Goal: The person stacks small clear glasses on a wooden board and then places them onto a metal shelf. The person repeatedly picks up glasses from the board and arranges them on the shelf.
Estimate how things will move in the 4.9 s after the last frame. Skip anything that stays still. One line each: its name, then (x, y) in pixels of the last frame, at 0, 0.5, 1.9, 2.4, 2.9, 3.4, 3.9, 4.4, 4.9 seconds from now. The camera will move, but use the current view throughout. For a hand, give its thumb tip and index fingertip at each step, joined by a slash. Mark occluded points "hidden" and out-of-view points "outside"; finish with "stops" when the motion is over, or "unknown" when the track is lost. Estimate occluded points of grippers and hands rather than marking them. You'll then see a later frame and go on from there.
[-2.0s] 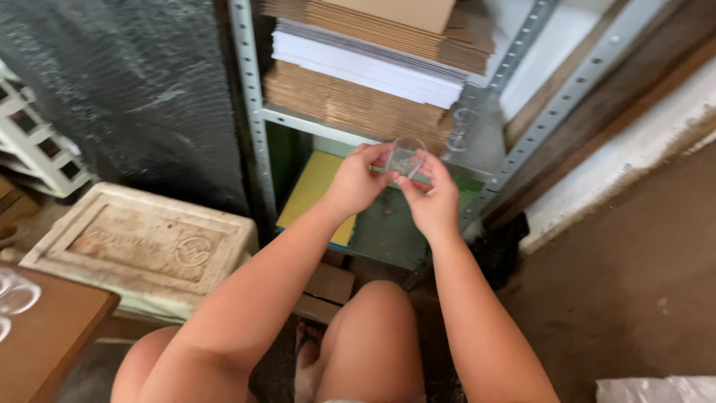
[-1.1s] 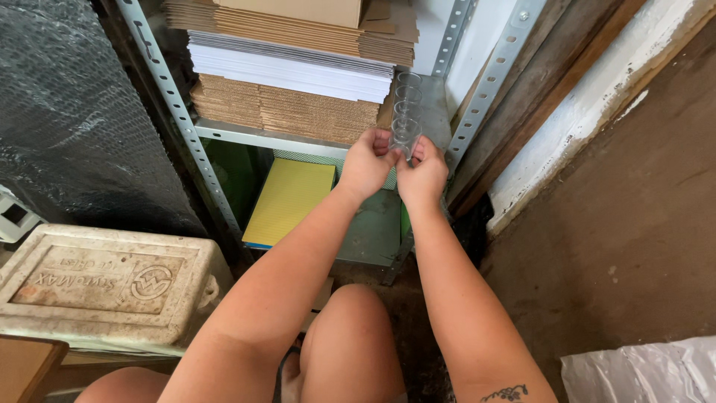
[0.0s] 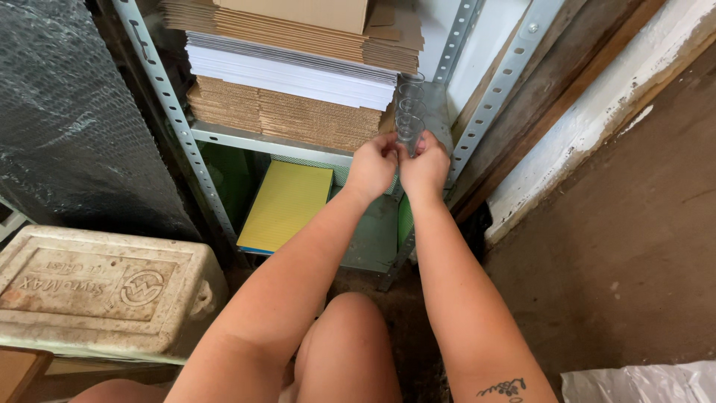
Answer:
left hand: (395, 150)/(397, 137) (396, 151)/(399, 137) (50, 355)/(38, 329) outside outside outside outside outside outside
right hand: (396, 147)/(419, 134) (400, 148)/(425, 135) (63, 344)/(43, 326) outside outside outside outside outside outside

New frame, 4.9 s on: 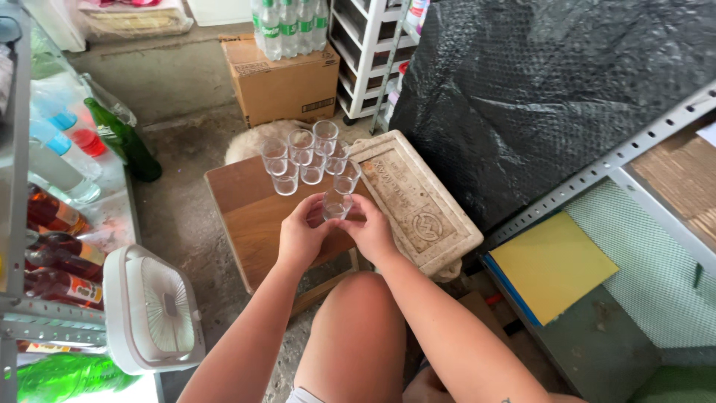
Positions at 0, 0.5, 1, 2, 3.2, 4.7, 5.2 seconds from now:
small clear glass: (337, 204) (475, 205) (695, 268) outside outside hidden hidden
left hand: (339, 223)/(323, 196) (467, 223)/(458, 187) (663, 278)/(669, 234) outside outside (519, 263)/(521, 242) (360, 232)/(359, 217)
right hand: (334, 220)/(348, 197) (460, 221)/(485, 202) (644, 277)/(698, 269) outside outside (517, 251)/(521, 244) (374, 232)/(372, 224)

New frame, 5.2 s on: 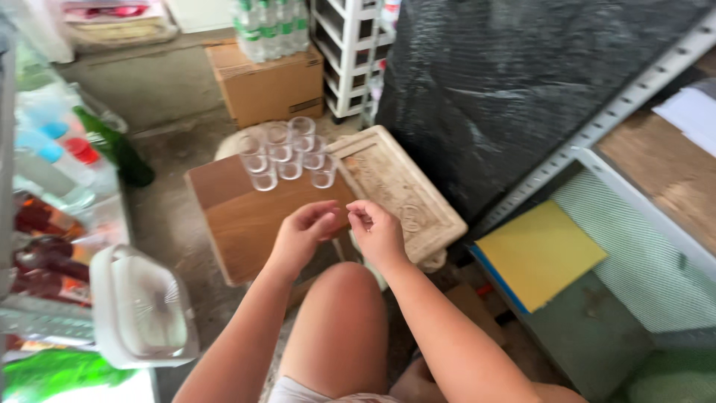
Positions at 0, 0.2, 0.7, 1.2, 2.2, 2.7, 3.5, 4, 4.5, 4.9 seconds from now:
small clear glass: (262, 174) (262, 174) (262, 174) (265, 181) (284, 175) (372, 176) outside outside outside outside
left hand: (335, 215)/(335, 202) (264, 200)/(264, 192) (259, 185)/(246, 166) (266, 200)/(259, 179) (287, 196)/(275, 168) (367, 198)/(359, 169) (687, 308)/(703, 271) outside outside outside
right hand: (350, 216)/(348, 208) (320, 213)/(316, 205) (273, 200)/(289, 174) (271, 199)/(284, 178) (285, 197)/(300, 171) (367, 199)/(388, 172) (672, 304)/outside outside outside outside

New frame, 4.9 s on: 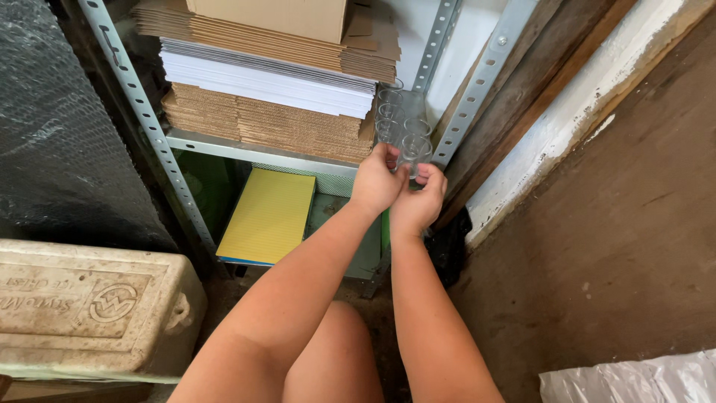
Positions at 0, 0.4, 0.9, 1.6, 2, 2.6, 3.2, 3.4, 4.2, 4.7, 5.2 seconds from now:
left hand: (406, 168)/(397, 156) (408, 166)/(404, 154) (407, 166)/(408, 157) (377, 185)/(379, 177) (289, 213)/(289, 205) (47, 320)/(46, 301) outside outside outside outside outside
right hand: (405, 167)/(420, 168) (406, 166)/(418, 161) (401, 172)/(413, 155) (364, 191)/(374, 173) (282, 223)/(283, 200) (56, 326)/(27, 306) outside outside outside outside outside

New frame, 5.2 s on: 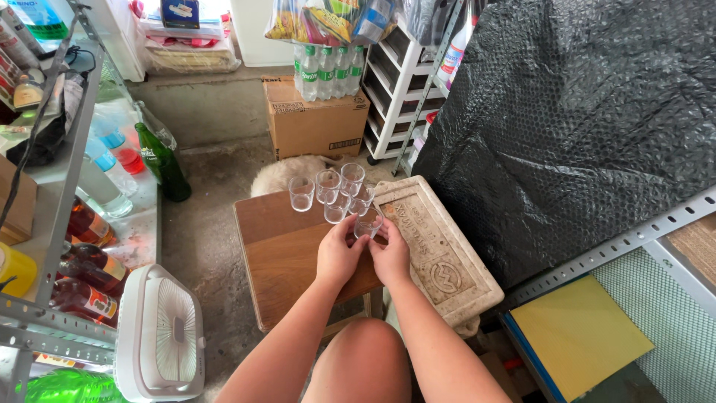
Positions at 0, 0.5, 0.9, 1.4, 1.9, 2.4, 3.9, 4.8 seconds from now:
small clear glass: (367, 223) (368, 222) (399, 233) (607, 298) outside outside outside outside
left hand: (366, 238)/(355, 215) (367, 238)/(356, 215) (398, 248)/(386, 224) (591, 314)/(590, 279) outside outside outside outside
right hand: (367, 239)/(379, 216) (369, 239)/(380, 217) (399, 249)/(410, 227) (574, 305)/(605, 290) outside outside outside outside

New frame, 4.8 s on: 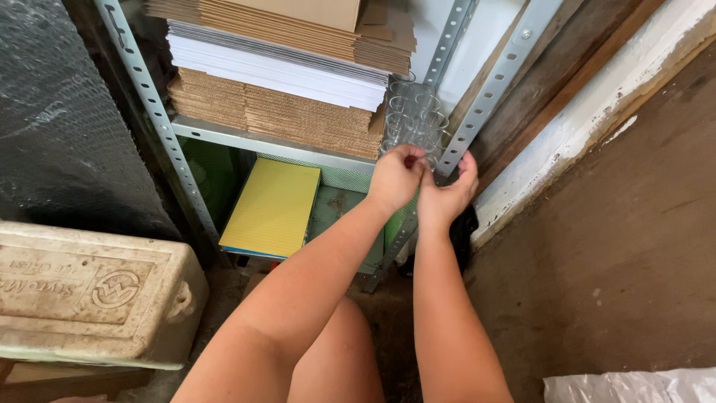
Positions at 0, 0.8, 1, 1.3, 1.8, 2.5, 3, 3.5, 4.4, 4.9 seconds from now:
left hand: (424, 163)/(424, 156) (435, 159)/(438, 138) (436, 157)/(432, 141) (432, 152)/(429, 136) (434, 151)/(434, 132) (313, 207)/(315, 190) (91, 294)/(90, 276) outside outside outside
right hand: (425, 164)/(467, 153) (406, 183)/(431, 170) (406, 182)/(432, 170) (403, 179)/(428, 166) (403, 180)/(427, 165) (298, 201)/(304, 199) (136, 275)/(129, 268) outside outside outside

